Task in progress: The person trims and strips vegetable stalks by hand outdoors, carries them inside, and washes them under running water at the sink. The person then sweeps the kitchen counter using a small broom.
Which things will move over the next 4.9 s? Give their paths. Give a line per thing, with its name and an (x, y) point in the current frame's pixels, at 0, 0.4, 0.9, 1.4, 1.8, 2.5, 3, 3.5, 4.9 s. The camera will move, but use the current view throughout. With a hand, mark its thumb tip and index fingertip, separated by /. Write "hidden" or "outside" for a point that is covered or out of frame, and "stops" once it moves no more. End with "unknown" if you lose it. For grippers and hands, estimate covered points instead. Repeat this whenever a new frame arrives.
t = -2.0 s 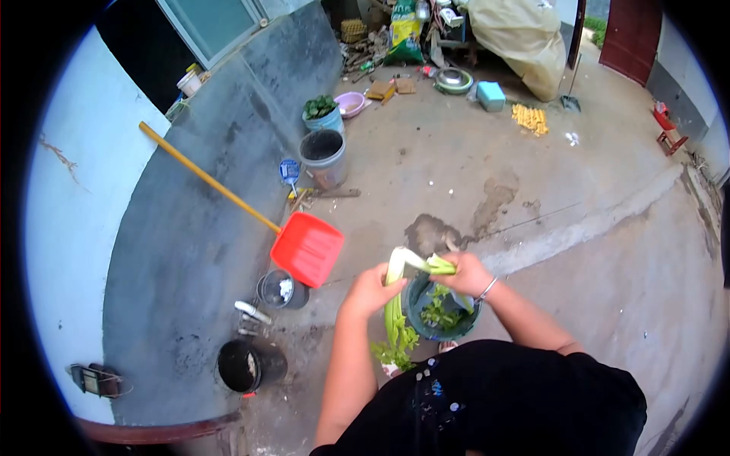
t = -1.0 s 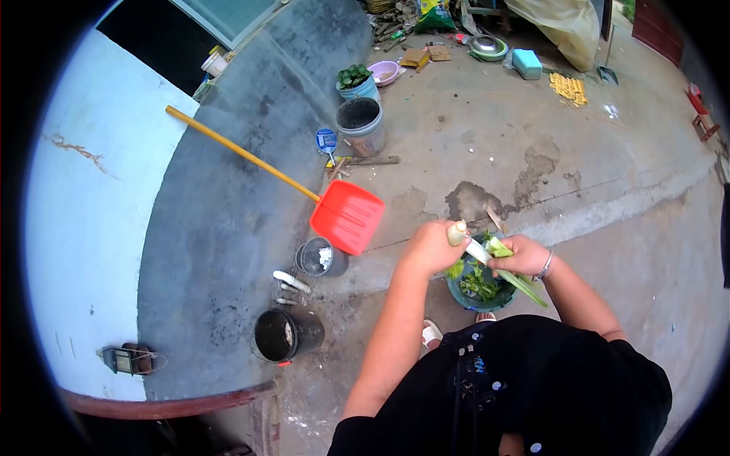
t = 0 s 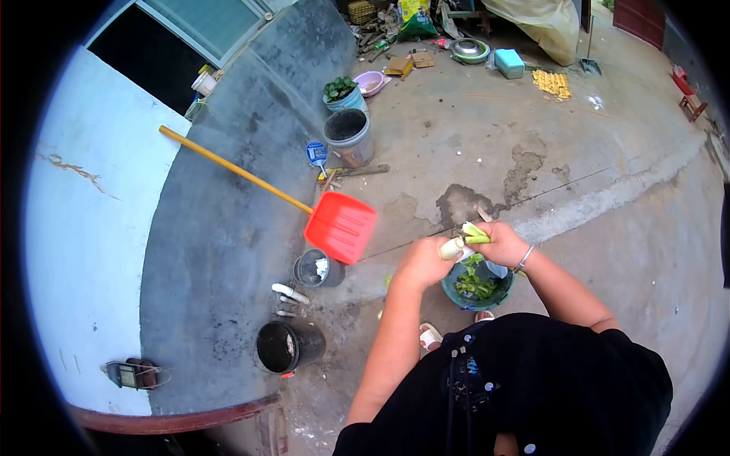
leafy celery bunch: (449, 251) (445, 255) (440, 251) (441, 262) (406, 240) (354, 244) (414, 253) (421, 252) (431, 246)
bundle of trimmed celery stalks: (478, 237) (485, 245) (478, 252) (475, 252) (488, 270) (511, 265) (475, 234) (471, 244) (463, 238)
left hand: (459, 256)/(450, 250) (460, 256)/(450, 252) (452, 247)/(448, 240) (452, 253)/(450, 243) (418, 230)/(412, 226) (365, 229)/(359, 225) (428, 255)/(419, 241) (435, 253)/(427, 240) (437, 245)/(436, 228)
right hand: (467, 246)/(468, 243) (469, 244)/(469, 248) (469, 235)/(469, 239) (462, 241)/(462, 247) (477, 273)/(482, 277) (501, 268)/(507, 272) (454, 230)/(460, 240) (451, 233)/(453, 240) (443, 238)/(448, 240)

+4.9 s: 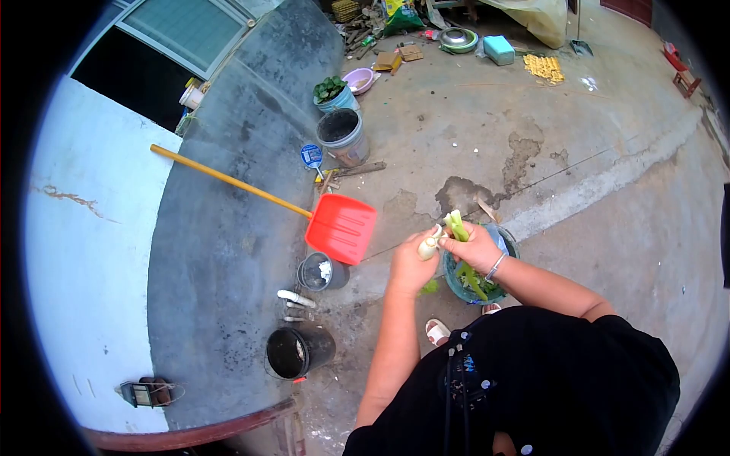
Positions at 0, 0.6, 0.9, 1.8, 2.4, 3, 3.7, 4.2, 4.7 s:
leafy celery bunch: (429, 250) (428, 244) (422, 246) (429, 238) (422, 241) (357, 243) (364, 259) (424, 257) (425, 253)
bundle of trimmed celery stalks: (462, 239) (457, 239) (468, 236) (462, 255) (460, 254) (505, 255) (508, 252) (463, 250) (461, 256)
left hand: (435, 248)/(433, 230) (435, 236)/(429, 237) (433, 239)/(431, 230) (437, 234)/(433, 230) (434, 227)/(426, 224) (354, 220)/(349, 222) (369, 242)/(363, 242) (436, 248)/(429, 245) (439, 243)/(428, 234)
right hand: (441, 241)/(446, 242) (443, 245)/(439, 237) (453, 230)/(451, 228) (448, 247)/(449, 250) (446, 254)/(449, 256) (496, 260)/(499, 263) (499, 259)/(509, 262) (447, 248)/(443, 250) (445, 255)/(444, 249)

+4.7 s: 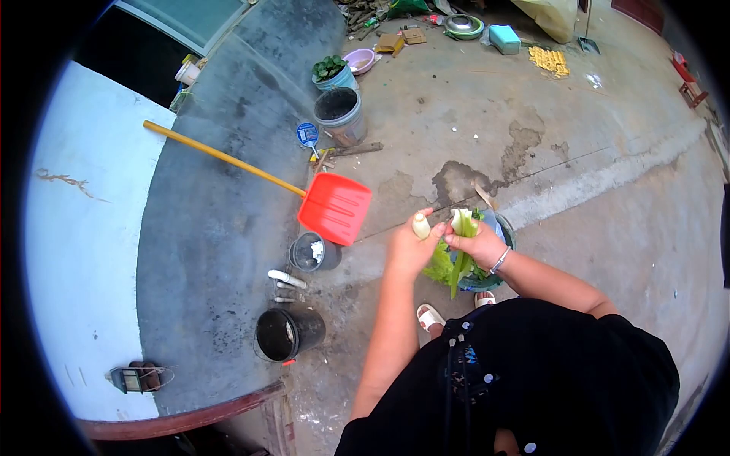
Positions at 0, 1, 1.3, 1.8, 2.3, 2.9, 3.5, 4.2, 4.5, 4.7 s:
leafy celery bunch: (425, 235) (435, 250) (386, 232) (433, 227) (432, 227) (433, 225) (437, 217) (404, 212) (391, 226) (394, 237)
bundle of trimmed celery stalks: (463, 239) (476, 234) (510, 217) (469, 238) (482, 213) (481, 225) (459, 239) (477, 230) (506, 291) (497, 344)
left hand: (441, 225)/(430, 215) (440, 244)/(433, 237) (392, 237)/(386, 228) (447, 222)/(442, 215) (443, 219)/(438, 213) (450, 216)/(441, 217) (454, 205)/(441, 214) (416, 191)/(411, 200) (403, 207)/(402, 218) (407, 216)/(406, 225)
right hand: (446, 238)/(446, 231) (463, 242)/(459, 230) (496, 227)/(494, 218) (449, 233)/(447, 228) (460, 208)/(464, 213) (464, 215)/(463, 214) (445, 233)/(440, 232) (458, 229)/(460, 229) (475, 349)/(458, 351) outside

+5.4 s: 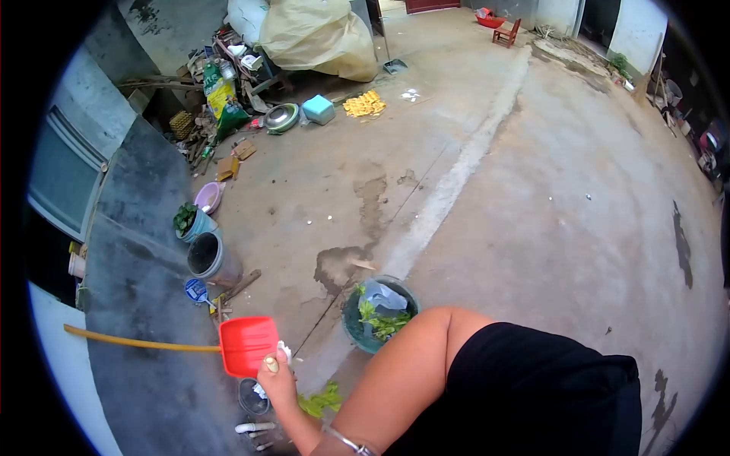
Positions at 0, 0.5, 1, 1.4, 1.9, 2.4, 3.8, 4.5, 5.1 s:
leafy celery bunch: (281, 372) (271, 366) (275, 362) (281, 358) (277, 357) (201, 386) (252, 336) (256, 331) (254, 326)
bundle of trimmed celery stalks: (303, 345) (310, 308) (311, 348) (308, 341) (315, 338) (405, 289) (298, 330) (301, 327) (305, 331)
left hand: (279, 350)/(285, 356) (270, 345)/(274, 351) (275, 343)/(279, 349) (285, 345)/(272, 332) (268, 341)/(272, 342) (181, 368)/(188, 365) (254, 317)/(249, 335) (263, 314)/(251, 320) (260, 310)/(252, 319)
right hand: outside (288, 314)/(281, 310) (289, 352)/(294, 355) (288, 338)/(290, 340) (298, 347)/(310, 347) (411, 294)/(413, 292) (278, 340)/(279, 331) (285, 334)/(288, 334) (286, 337)/(290, 337)

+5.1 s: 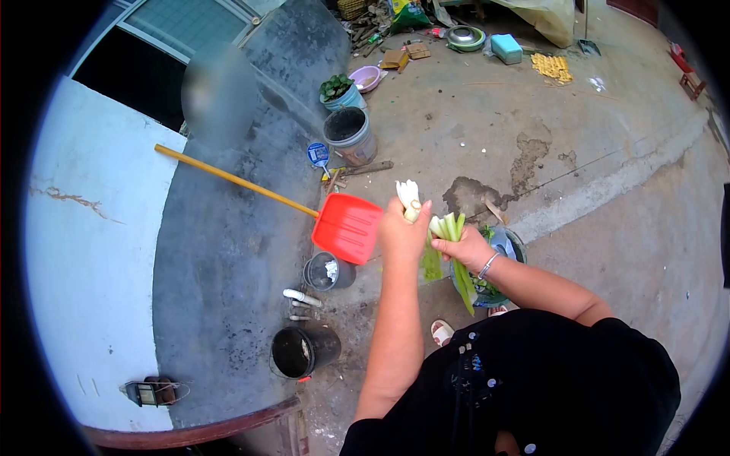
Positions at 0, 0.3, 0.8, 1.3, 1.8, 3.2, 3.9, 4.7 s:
leafy celery bunch: (412, 217) (415, 217) (410, 216) (395, 213) (381, 222) (376, 268) (427, 268) (437, 256)
bundle of trimmed celery stalks: (455, 246) (455, 245) (459, 254) (460, 256) (471, 268) (501, 242) (457, 234) (463, 251)
left hand: (429, 205)/(412, 208) (430, 206)/(411, 212) (417, 199)/(403, 209) (400, 204)/(386, 212) (391, 208)/(377, 214) (381, 255)/(373, 251) (434, 259)/(423, 243) (447, 245)/(438, 243)
right hand: (434, 242)/(435, 244) (436, 240)/(437, 243) (441, 250)/(443, 253) (452, 239)/(449, 221) (457, 264)/(457, 266) (489, 251)/(492, 251) (432, 242)/(432, 237) (452, 229)/(451, 229)

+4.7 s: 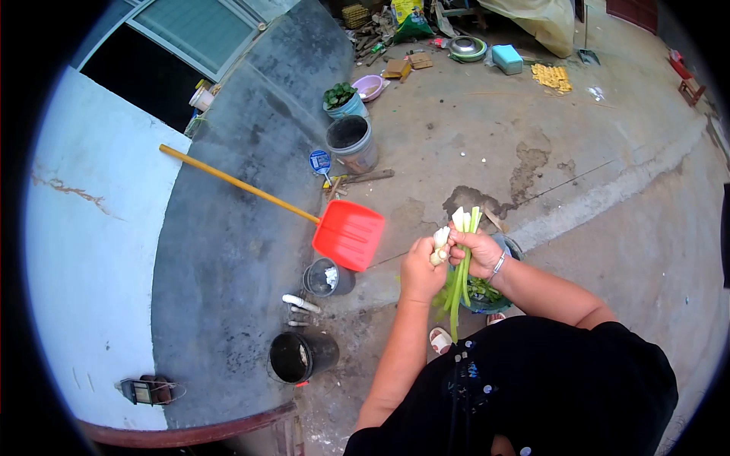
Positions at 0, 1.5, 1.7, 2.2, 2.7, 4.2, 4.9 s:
leafy celery bunch: (438, 258) (373, 226) (372, 227) (361, 238) (346, 245) (437, 251) (433, 246)
bundle of trimmed celery stalks: (463, 253) (451, 251) (447, 266) (456, 267) (502, 267) (458, 258) (493, 245)
left hand: (447, 248)/(439, 246) (378, 203)/(371, 211) (376, 201)/(368, 210) (360, 219)/(351, 223) (349, 224)/(341, 230) (443, 228)/(438, 248) (437, 255)/(432, 258)
right hand: (452, 232)/(451, 232) (438, 262)/(439, 258) (433, 278)/(436, 279) (445, 278)/(453, 278) (490, 255)/(492, 260) (442, 271)/(444, 261) (480, 257)/(481, 248)

